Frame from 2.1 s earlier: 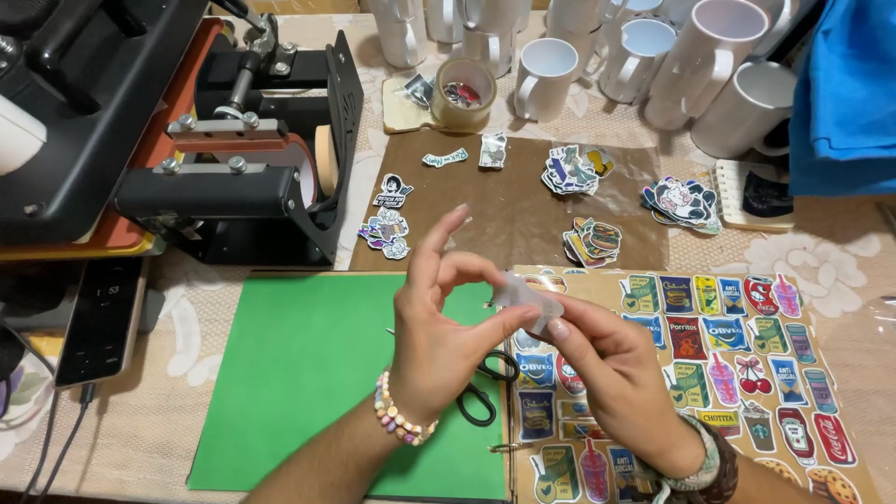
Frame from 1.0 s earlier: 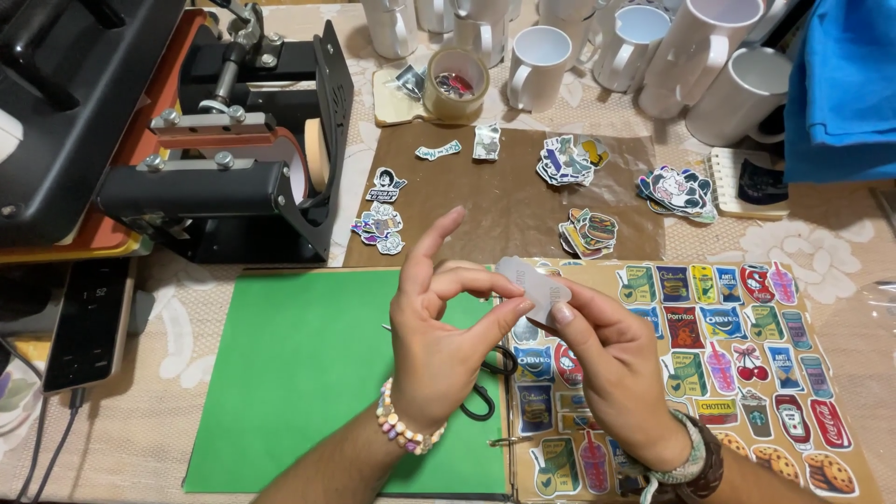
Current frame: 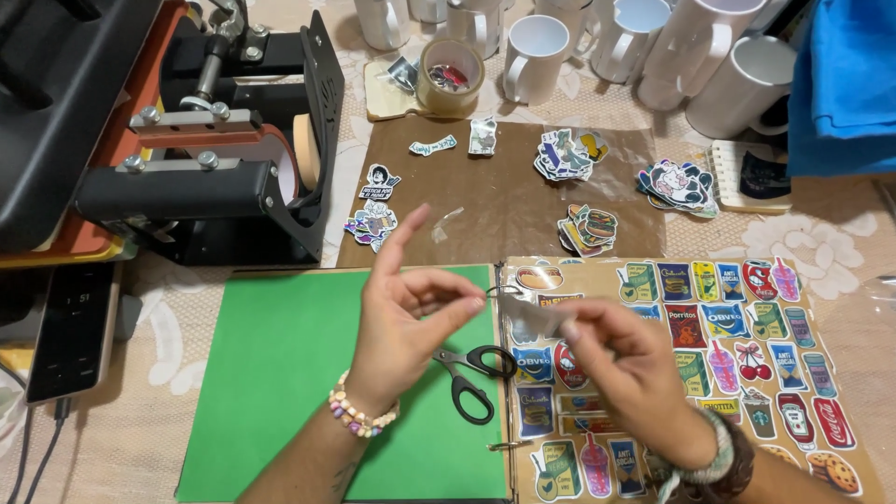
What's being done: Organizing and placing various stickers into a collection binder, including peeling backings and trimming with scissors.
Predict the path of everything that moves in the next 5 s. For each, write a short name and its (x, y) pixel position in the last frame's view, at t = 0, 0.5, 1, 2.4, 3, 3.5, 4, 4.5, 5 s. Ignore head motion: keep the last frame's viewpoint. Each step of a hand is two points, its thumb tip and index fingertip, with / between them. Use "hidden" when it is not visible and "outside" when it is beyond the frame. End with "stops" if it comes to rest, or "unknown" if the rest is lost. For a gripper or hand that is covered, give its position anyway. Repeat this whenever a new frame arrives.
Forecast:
rounded die-cut sticker: (532, 315) (566, 152) (566, 152) (566, 152) (566, 152) (566, 152) (566, 152) (566, 152) hidden
gray and white rectangular sticker: (482, 136) (482, 136) (482, 136) (475, 105) (503, 293) (498, 312) (505, 308) (544, 321) (572, 171)
left hand: (483, 308)/(426, 211) (443, 280)/(437, 261) (463, 290)/(458, 262) (457, 129)/(462, 124) (493, 313)/(517, 272) (494, 328)/(519, 284) (481, 321)/(506, 283) (521, 356)/(526, 338) (434, 346)/(445, 330)
right hand: (567, 334)/(547, 322) (492, 217)/(487, 191) (465, 278)/(467, 252) (634, 316)/(628, 313) (527, 310)/(527, 310) (511, 320)/(520, 324) (527, 303)/(533, 306) (587, 321)/(549, 307) (592, 170)/(597, 161)

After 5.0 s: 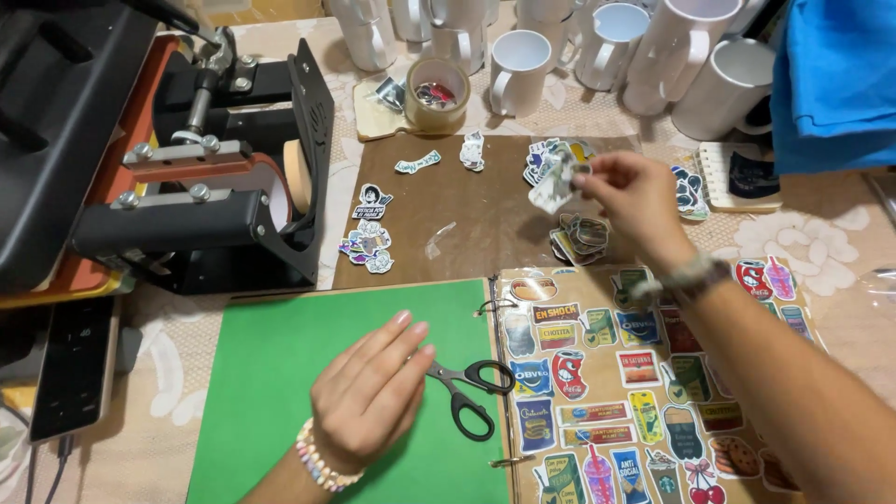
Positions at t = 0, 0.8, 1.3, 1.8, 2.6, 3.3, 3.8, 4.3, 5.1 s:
black-handled scissors: (451, 381) (451, 381) (451, 381) (451, 381) (486, 356) (549, 420) (548, 392) (548, 387) (476, 389)
gray and white rectangular sticker: (556, 182) (551, 164) stops
left hand: (420, 368)/(431, 352) (189, 297)/(199, 288) (137, 269)/(181, 254) (156, 276)/(168, 271) (365, 346)/(361, 341) (485, 360)/(488, 349) (484, 346)/(487, 335) (485, 346)/(485, 334) (442, 303)/(363, 240)
right hand: (574, 181)/(579, 172) (485, 389)/(472, 361) (479, 407)/(464, 380) (483, 415)/(466, 382) (499, 401)/(476, 363) outside/(556, 458) (527, 490)/(547, 452) (525, 481)/(551, 449) (501, 430)/(478, 364)

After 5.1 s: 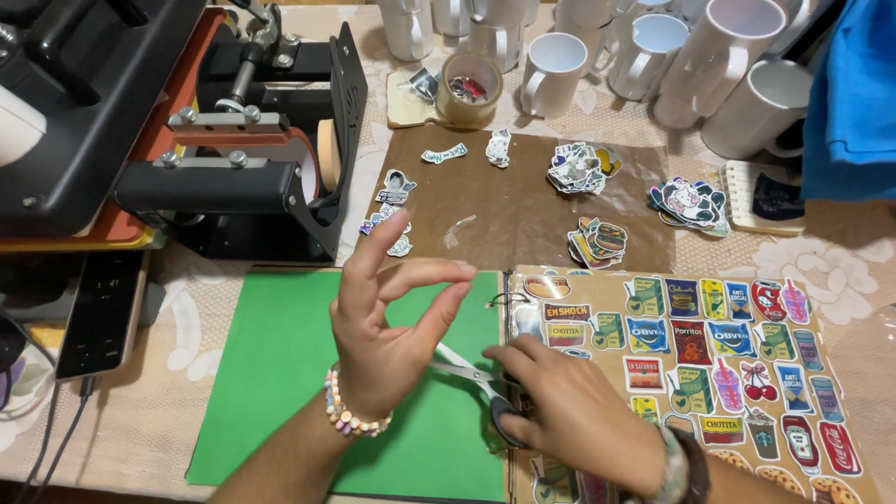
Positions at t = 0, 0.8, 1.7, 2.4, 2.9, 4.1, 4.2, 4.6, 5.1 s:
black-handled scissors: (483, 381) (467, 370) stops
white elongated cartoon sticker: (498, 147) (498, 147) (498, 147) (518, 226) (527, 299) (551, 352) (562, 346) (590, 244) (586, 167)
left hand: (467, 287)/(401, 216) (470, 301)/(419, 232) (487, 169)/(517, 115) (516, 233)/(506, 174) (509, 315)/(514, 231) (531, 376)/(538, 360) (558, 381)/(565, 370) (482, 303)/(444, 245) (457, 289)/(460, 272)
right hand: (504, 423)/(488, 356) (486, 305)/(493, 282) (651, 308)/(655, 299) (615, 321)/(616, 327) (544, 324)/(549, 328) (561, 356)/(545, 353) (558, 353)/(548, 353) (610, 237)/(600, 236) (597, 167)/(602, 166)

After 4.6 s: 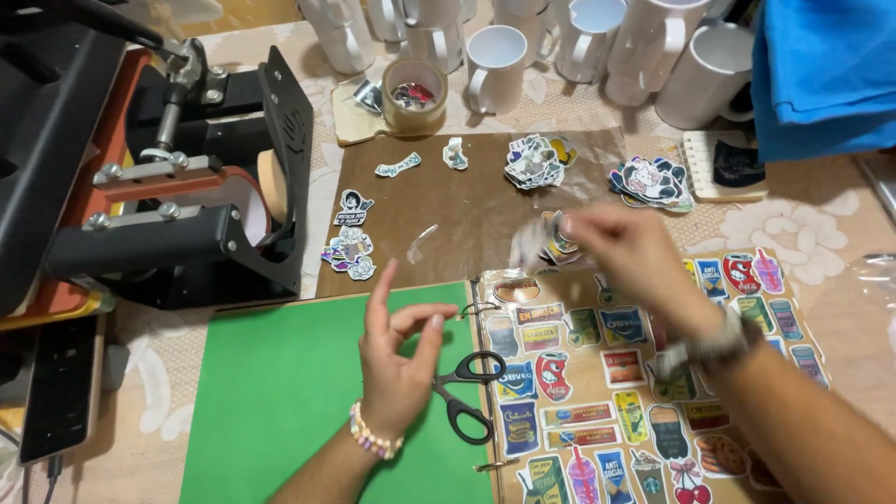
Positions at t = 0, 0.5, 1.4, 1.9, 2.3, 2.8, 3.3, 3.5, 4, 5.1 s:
black-handled scissors: (448, 388) (448, 388) (462, 388) (485, 400) (492, 398) (503, 376) (469, 398) (427, 403) stops
white elongated cartoon sticker: (539, 241) (536, 159) stops
small green and white cartoon sticker: (455, 154) (455, 154) (455, 154) (455, 154) (455, 154) (455, 154) (455, 154) (455, 154) (451, 152) (460, 223)
left hand: (439, 316)/(392, 263) (417, 304)/(417, 286) (388, 343)/(390, 336) (402, 365)/(409, 362) (409, 358)/(416, 355) (381, 342)/(335, 246) (385, 315)/(322, 254) (371, 310)/(294, 266) (384, 308)/(319, 271) (398, 310)/(338, 248)
right hand: (563, 228)/(555, 228) (550, 154)/(555, 152) (469, 412)/(443, 349) (465, 489)/(483, 422) (464, 478)/(492, 423) (494, 398)/(508, 375) (487, 438)/(475, 391) (462, 400)/(422, 366) (462, 171)/(469, 183) (480, 235)/(479, 202)

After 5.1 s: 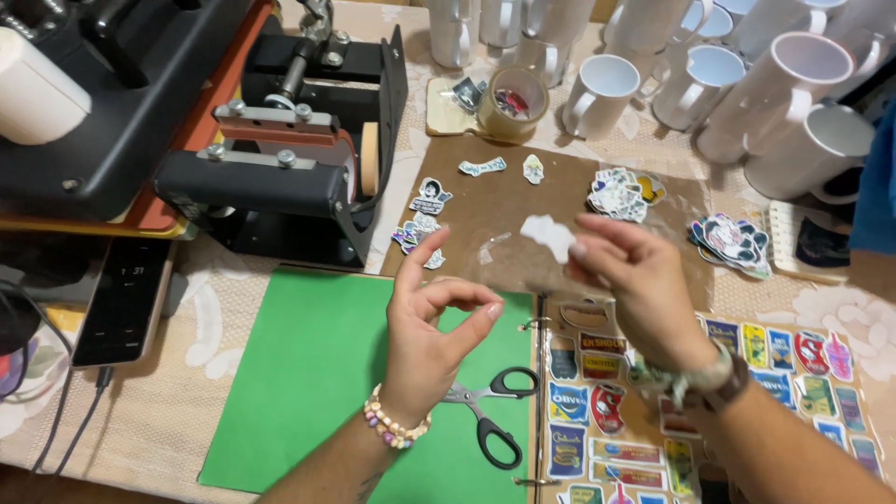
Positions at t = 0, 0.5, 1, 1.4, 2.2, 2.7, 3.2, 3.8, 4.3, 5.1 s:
small green and white cartoon sticker: (549, 235) (595, 313) (601, 313) (599, 313) (579, 313) (581, 313) (575, 322) (571, 325) (626, 194) (626, 194)
left hand: (500, 308)/(448, 232) (600, 356)/(538, 260) (611, 352)/(538, 256) (614, 346)/(536, 253) (614, 353)/(530, 257) (607, 358)/(533, 262) (595, 362)/(518, 267) (600, 380)/(542, 273) (581, 368)/(544, 272) (585, 383)/(604, 340)
right hand: (578, 253)/(578, 219) (613, 346)/(618, 305) (615, 355)/(625, 316) (613, 360)/(625, 334) (604, 363)/(631, 355) (612, 358)/(600, 339) (616, 357)/(603, 343) (601, 360)/(603, 361) (633, 329)/(630, 319) (613, 347)/(604, 336)

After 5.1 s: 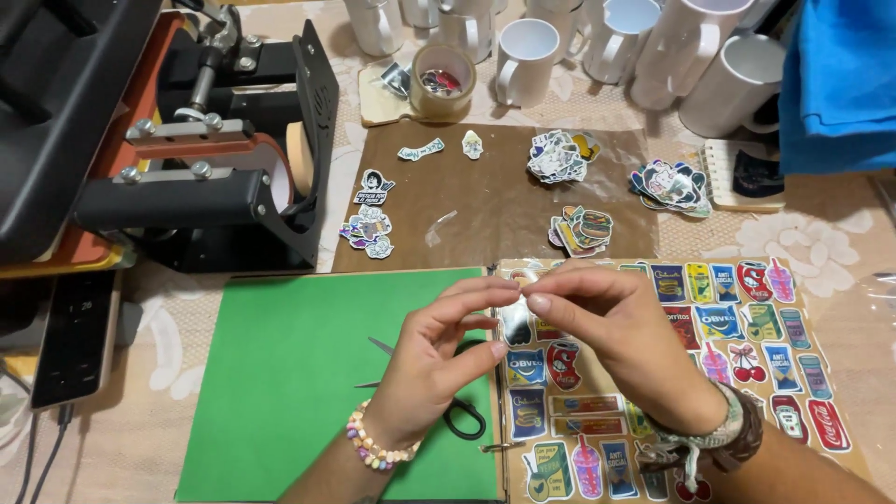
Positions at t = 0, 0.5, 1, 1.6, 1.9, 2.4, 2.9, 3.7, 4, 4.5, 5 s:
small pale oval sticker: (472, 144) (472, 144) (472, 144) (496, 155) (528, 257) (526, 315) (536, 331) (588, 353) (664, 185) stops
left hand: (507, 344)/(518, 299) (510, 329)/(525, 296) (476, 170)/(475, 134) (492, 162)/(482, 148) (511, 271)/(516, 245) (503, 344)/(512, 307) (516, 370)/(519, 328) (595, 403)/(605, 385) (513, 350)/(507, 333) (292, 296)/(292, 285) (119, 262)/(161, 238)
right hand: (531, 305)/(524, 296) (534, 307)/(541, 312) (604, 277)/(608, 268) (597, 278)/(599, 268) (580, 301)/(574, 296) (544, 333)/(546, 332) (541, 335)/(582, 271) (588, 360)/(575, 341) (679, 194)/(679, 185) (561, 245)/(556, 208) (439, 403)/(423, 364)

